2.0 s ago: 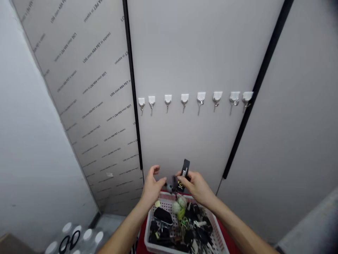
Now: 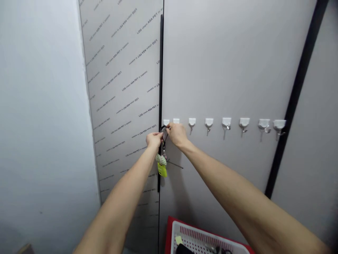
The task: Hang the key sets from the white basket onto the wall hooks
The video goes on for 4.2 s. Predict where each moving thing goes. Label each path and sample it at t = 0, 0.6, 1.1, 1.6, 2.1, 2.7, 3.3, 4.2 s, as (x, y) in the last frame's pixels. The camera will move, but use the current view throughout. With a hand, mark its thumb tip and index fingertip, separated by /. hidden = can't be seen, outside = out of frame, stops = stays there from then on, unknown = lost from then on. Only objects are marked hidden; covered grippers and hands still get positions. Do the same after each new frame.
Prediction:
lanyard keys with neon green tag: (162, 156) (167, 168) (173, 170) stops
black key fob with leather strap: (183, 250) (183, 250) outside (191, 232) (196, 225) (199, 217) (187, 191) (175, 157)
left hand: (164, 133)/(163, 134) (169, 180)/(168, 176) outside/(192, 253) (196, 238)/(193, 230) (199, 233)/(191, 217) (193, 212)/(194, 210) (182, 153)/(179, 144) (176, 153)/(177, 148)
right hand: (168, 129)/(167, 128) (186, 175)/(184, 174) outside outside (209, 217)/(207, 221) (211, 219)/(212, 225) (185, 157)/(182, 158) (184, 150)/(184, 149)

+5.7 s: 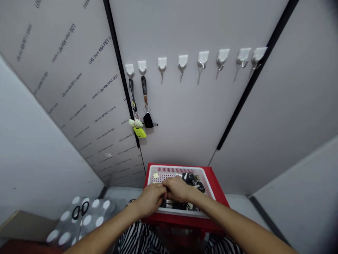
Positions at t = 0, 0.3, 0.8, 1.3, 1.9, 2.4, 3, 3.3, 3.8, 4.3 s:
keys with silver clip: hidden hidden (167, 184) (164, 129) (160, 92) (163, 98) stops
key bunch with green wheel charm: (180, 188) (180, 188) (180, 188) (180, 188) (180, 188) (180, 188) (181, 183) (176, 172) (167, 157) (169, 156)
left hand: (159, 199)/(165, 202) (159, 198)/(164, 201) (162, 185)/(166, 177) (167, 125)/(167, 133) (163, 84)/(163, 90) (168, 151)/(171, 146) (177, 185)/(176, 184) (176, 167)/(173, 168) (167, 147)/(166, 149) (163, 148)/(163, 148)
right hand: (166, 195)/(164, 191) (168, 193)/(164, 188) (174, 176)/(169, 176) (166, 119)/(166, 115) (163, 78)/(163, 75) (180, 143)/(177, 141) (185, 187)/(181, 182) (182, 184)/(175, 175) (179, 174)/(171, 166) (177, 160)/(174, 164)

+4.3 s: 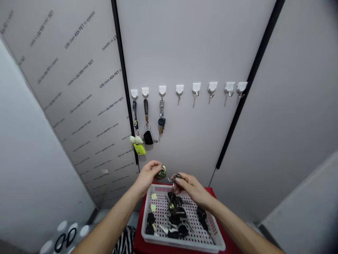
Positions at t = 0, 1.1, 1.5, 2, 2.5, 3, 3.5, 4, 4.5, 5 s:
key bunch with green wheel charm: (168, 176) (175, 158) (178, 113) (177, 115) stops
small bunch of dark keys: hidden hidden hidden (177, 202) (174, 203) (174, 203) (173, 189) (175, 185) (189, 153) (195, 100)
left hand: (163, 167)/(162, 166) (172, 141)/(173, 144) (174, 100)/(176, 96) (175, 150)/(178, 145) (167, 209)/(172, 201) (162, 203)/(170, 198) (170, 190)/(172, 180) (174, 182)/(175, 170) (184, 154)/(184, 147) (196, 108)/(196, 96)
right hand: (176, 180)/(173, 185) (176, 144)/(175, 148) (180, 97)/(181, 100) (187, 136)/(185, 133) (187, 208)/(179, 202) (186, 205)/(179, 205) (174, 197)/(171, 195) (174, 191)/(176, 194) (194, 149)/(194, 151) (201, 91)/(202, 92)

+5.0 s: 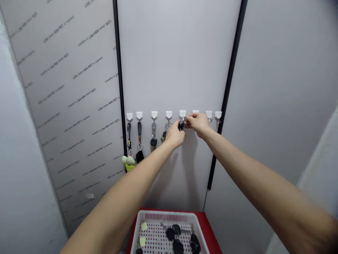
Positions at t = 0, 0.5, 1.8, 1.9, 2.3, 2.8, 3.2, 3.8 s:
bunch of black and silver keys: outside outside (173, 229) (172, 227) (171, 217) (192, 163) (195, 126) (195, 129)
left hand: (182, 133)/(182, 122) (174, 187)/(175, 171) (166, 231)/(169, 235) (165, 221)/(167, 231) (164, 210)/(167, 217) (190, 168)/(191, 159) (194, 135)/(194, 126) (135, 230)/(138, 209)
right hand: (185, 118)/(186, 120) (189, 151)/(186, 146) (176, 219)/(174, 221) (176, 219)/(173, 219) (178, 220)/(177, 222) (194, 157)/(194, 159) (198, 121)/(197, 122) (196, 225)/(190, 218)

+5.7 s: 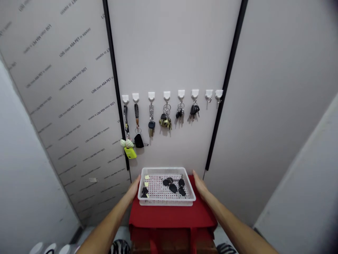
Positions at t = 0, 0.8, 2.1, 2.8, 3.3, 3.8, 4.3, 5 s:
black-headed keys on ring: (170, 184) (173, 179) (207, 112) stops
pair of black-headed keys: (182, 187) (182, 187) (182, 187) (181, 191) (180, 189) (178, 189) (180, 192) (214, 114)
left hand: (140, 175)/(147, 180) (170, 181)/(172, 174) (182, 168)/(182, 162) (176, 196)/(180, 191) (174, 193)/(178, 190) (175, 196)/(179, 193) (175, 191)/(176, 190) (218, 126)/(214, 121)
right hand: (195, 172)/(192, 173) (175, 175)/(173, 179) (195, 152)/(189, 148) (185, 190)/(185, 192) (184, 193)/(182, 191) (181, 192)/(178, 191) (179, 188)/(178, 189) (223, 104)/(223, 104)

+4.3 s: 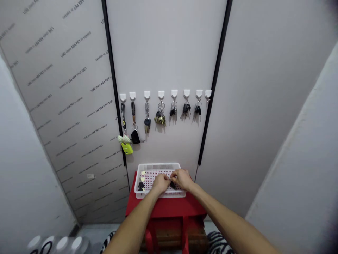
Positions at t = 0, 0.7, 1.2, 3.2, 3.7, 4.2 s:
lanyard keys with neon green tag: (125, 138) (125, 138) (125, 138) (120, 119) (151, 174) (150, 175)
black key fob with leather strap: (135, 132) (135, 132) (135, 132) (127, 109) (158, 176) (158, 182)
keys with silver clip: (147, 119) (147, 119) (147, 119) (145, 111) (162, 157) (171, 183)
key bunch with green wheel charm: (160, 117) (160, 117) (160, 117) (160, 117) (160, 117) (165, 112)
pair of black-headed keys: (173, 183) (204, 111) stops
left hand: (169, 182)/(169, 182) (205, 121)/(203, 117) (179, 139)/(178, 136) (130, 95)/(131, 95) (157, 163)/(160, 152) (165, 111)/(163, 109)
right hand: (172, 178)/(171, 180) (210, 101)/(210, 101) (215, 107)/(212, 104) (145, 105)/(142, 108) (166, 147)/(163, 150) (173, 106)/(174, 106)

